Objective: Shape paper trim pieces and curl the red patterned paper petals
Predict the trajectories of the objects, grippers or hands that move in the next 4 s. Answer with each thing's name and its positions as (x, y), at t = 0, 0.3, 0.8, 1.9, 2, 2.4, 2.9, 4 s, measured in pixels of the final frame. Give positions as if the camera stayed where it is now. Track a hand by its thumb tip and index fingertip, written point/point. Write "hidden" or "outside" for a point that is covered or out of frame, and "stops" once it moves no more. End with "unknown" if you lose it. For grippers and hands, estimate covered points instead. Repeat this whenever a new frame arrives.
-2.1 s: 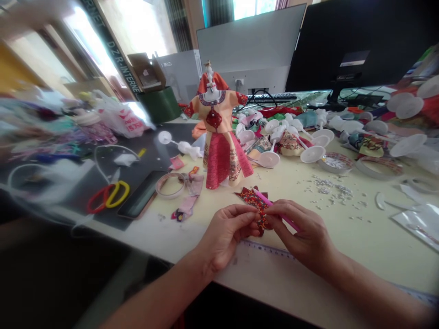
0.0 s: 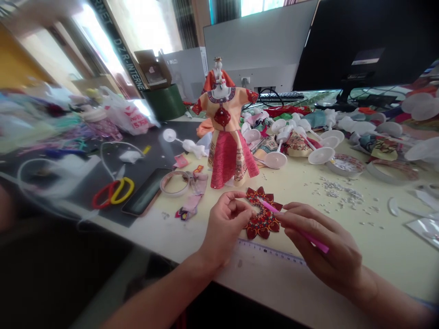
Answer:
pink pen-shaped craft tool: (292, 224) (295, 243) (292, 240) (281, 246) (281, 246) (283, 238) (290, 240) (290, 209)
right hand: (290, 229)/(276, 217) (292, 243)/(278, 238) (288, 239)/(273, 236) (282, 248)/(269, 244) (283, 250)/(269, 244) (283, 238)/(271, 237) (289, 240)/(275, 236) (293, 203)/(286, 209)

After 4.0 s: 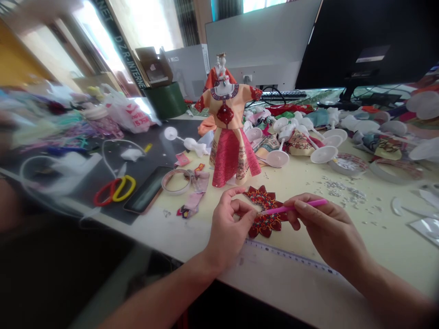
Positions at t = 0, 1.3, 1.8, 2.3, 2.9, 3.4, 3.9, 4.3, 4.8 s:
pink pen-shaped craft tool: (294, 207) (287, 207) (275, 212) (272, 214) (273, 215) (273, 215) (272, 217) (274, 218) (282, 211)
left hand: (258, 208)/(244, 191) (243, 212)/(243, 199) (238, 237)/(247, 237) (240, 237)/(249, 238) (239, 237)/(248, 237) (239, 237)/(249, 238) (241, 237)/(252, 235) (244, 237)/(257, 233) (240, 229)/(253, 224)
right hand: (296, 202)/(289, 208) (290, 201)/(291, 207) (275, 208)/(279, 213) (270, 211)/(274, 215) (271, 212)/(275, 217) (272, 213)/(275, 218) (273, 216)/(275, 222) (274, 217)/(274, 222) (281, 210)/(284, 215)

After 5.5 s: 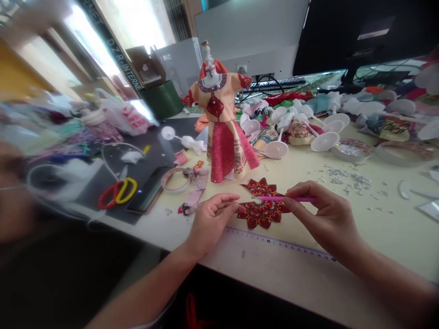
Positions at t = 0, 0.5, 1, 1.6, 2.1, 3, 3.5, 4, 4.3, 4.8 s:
pink pen-shaped craft tool: (286, 198) (285, 200) (284, 201) (276, 207) (275, 207) (272, 210) (277, 204) (281, 198) stops
left hand: (238, 203)/(238, 198) (236, 202)/(236, 206) (234, 200)/(236, 205) (235, 201)/(238, 205) (234, 201)/(239, 203) (240, 206)/(244, 207) (240, 208)/(242, 200) (238, 209)/(242, 206) (240, 211)/(243, 213) (245, 221)/(248, 222)
right hand: (285, 198)/(288, 201) (283, 199)/(286, 202) (282, 200)/(287, 202) (277, 210)/(279, 210) (278, 209)/(277, 211) (275, 213)/(271, 214) (276, 204)/(278, 205) (283, 192)/(286, 202) stops

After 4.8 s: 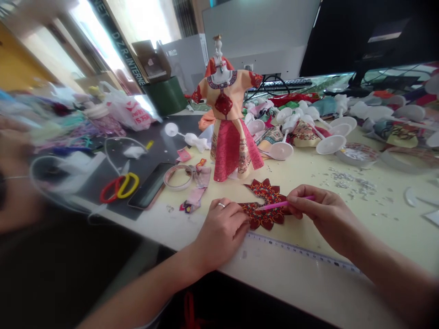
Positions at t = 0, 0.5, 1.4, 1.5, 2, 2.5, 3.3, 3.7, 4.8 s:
pink pen-shaped craft tool: (285, 203) (285, 212) (284, 224) (284, 225) (283, 228) (283, 228) (284, 223) (282, 221) (280, 220)
left hand: (248, 221)/(250, 222) (256, 242)/(255, 230) (254, 243)/(253, 236) (254, 243)/(253, 236) (254, 243)/(253, 237) (255, 243)/(255, 233) (254, 245)/(254, 231) stops
right hand: (287, 197)/(291, 205) (286, 211)/(288, 215) (284, 226)/(287, 230) (283, 227)/(287, 232) (284, 229)/(284, 234) (285, 230)/(283, 235) (284, 224)/(287, 230) (282, 224)/(283, 227) (280, 222)/(280, 226)

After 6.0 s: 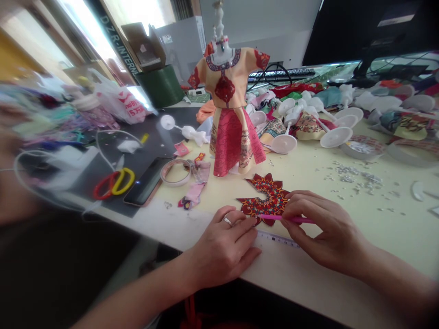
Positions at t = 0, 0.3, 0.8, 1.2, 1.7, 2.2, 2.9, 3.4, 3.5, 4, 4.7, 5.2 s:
pink pen-shaped craft tool: (285, 218) (285, 219) (285, 219) (285, 219) (287, 218) (290, 211) (345, 168) (347, 164) (344, 166) (306, 206) (304, 209) (303, 210)
left hand: (259, 248)/(260, 234) (259, 249)/(260, 235) (258, 248)/(259, 234) (259, 250)/(260, 236) (260, 250)/(260, 232) (262, 256)/(263, 228) (266, 281)/(264, 227) (264, 275)/(262, 231) (264, 275)/(262, 232) (260, 271)/(262, 243) stops
right hand: (286, 220)/(290, 225) (286, 220)/(288, 225) (286, 222)/(289, 226) (286, 220)/(288, 226) (285, 218)/(287, 223) (289, 212)/(292, 216) (349, 165)/(354, 167) (353, 161)/(359, 164) (347, 165)/(353, 167) (302, 203)/(307, 207) (299, 206)/(303, 212) (298, 208)/(302, 213)

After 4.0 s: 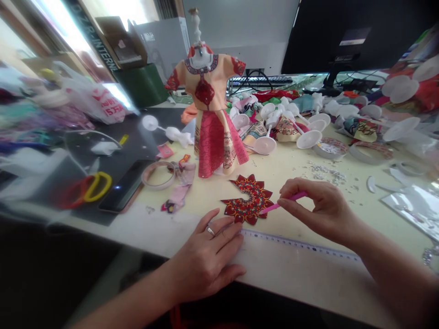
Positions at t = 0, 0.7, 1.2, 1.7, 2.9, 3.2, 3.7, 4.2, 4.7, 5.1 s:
pink pen-shaped craft tool: (283, 203) (280, 205) (280, 206) (276, 207) (273, 201) stops
left hand: (243, 268)/(245, 240) (243, 267)/(246, 241) (242, 268)/(245, 242) (251, 271)/(253, 246) (253, 259)/(253, 235) stops
right hand: (279, 200)/(283, 204) (277, 203)/(280, 208) (276, 205)/(279, 209) (271, 202)/(276, 207) (269, 196)/(274, 203) stops

